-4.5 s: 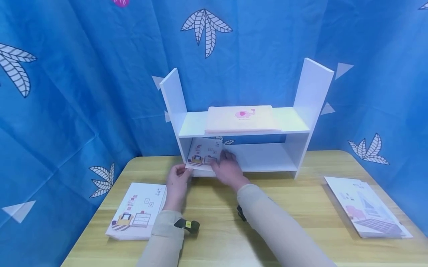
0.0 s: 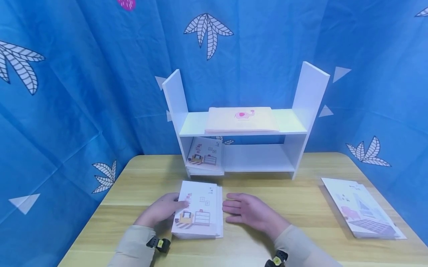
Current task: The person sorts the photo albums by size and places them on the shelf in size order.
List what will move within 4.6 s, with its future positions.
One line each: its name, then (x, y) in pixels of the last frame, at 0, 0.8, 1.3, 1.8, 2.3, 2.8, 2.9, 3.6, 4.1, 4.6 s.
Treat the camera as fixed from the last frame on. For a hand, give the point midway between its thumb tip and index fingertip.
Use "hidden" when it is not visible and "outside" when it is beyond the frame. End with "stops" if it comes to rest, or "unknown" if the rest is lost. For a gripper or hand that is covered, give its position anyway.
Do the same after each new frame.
stack of medium albums with yellow furniture cover: (198, 209) (211, 207) (229, 208) (235, 193) (242, 176) (243, 161) (245, 156) (242, 153) (242, 154) (239, 154)
left hand: (184, 200) (196, 196) (214, 200) (219, 184) (226, 172) (225, 160) (225, 157) stops
right hand: (227, 197) (234, 197) (235, 194) (242, 182) (253, 168) (258, 157) (260, 153) (258, 151) (255, 151) (251, 152)

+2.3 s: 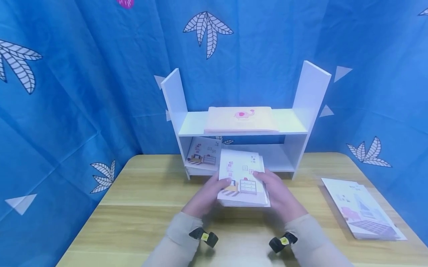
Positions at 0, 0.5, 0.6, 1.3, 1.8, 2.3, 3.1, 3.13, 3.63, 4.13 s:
stack of medium albums with yellow furniture cover: (242, 177) (243, 162) (245, 157) (243, 154) (242, 155) (239, 154) stops
left hand: (226, 172) (225, 160) (225, 157) (224, 153) (224, 155) (223, 155) (221, 155) (221, 155) (222, 154) (228, 154)
right hand: (253, 168) (258, 157) (260, 154) (258, 151) (255, 151) (251, 152) (246, 153) (246, 153) (245, 154) (249, 159)

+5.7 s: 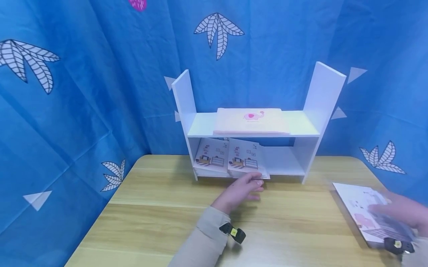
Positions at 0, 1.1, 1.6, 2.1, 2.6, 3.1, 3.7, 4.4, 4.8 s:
stack of large albums with pastel tent cover: (368, 214) (304, 217) (283, 214) (282, 213) (283, 213) (285, 214) (285, 217) (286, 207) (285, 200)
left hand: (261, 178) (266, 197) (259, 197) (260, 202) (262, 202) (268, 206) (268, 206) (269, 196) (267, 188)
right hand: (372, 198) (302, 204) (287, 206) (302, 197) (304, 193) (302, 193) (294, 201) (293, 191) (292, 189)

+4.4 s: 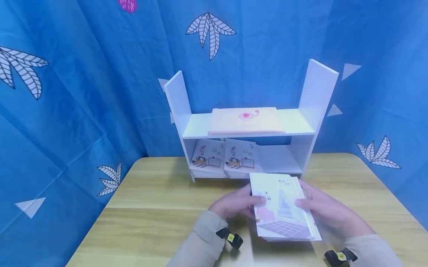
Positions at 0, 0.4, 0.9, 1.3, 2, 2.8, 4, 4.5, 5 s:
stack of large albums with pastel tent cover: (283, 207) (282, 200) (281, 194) (283, 188) (279, 171) (273, 153) (277, 153) stops
left hand: (265, 196) (263, 188) (262, 186) (267, 189) (258, 169) (255, 150) (264, 153) (265, 155) (267, 162)
right hand: (290, 190) (289, 188) (293, 181) (296, 178) (297, 176) (285, 157) (288, 161) (288, 166) (288, 170)

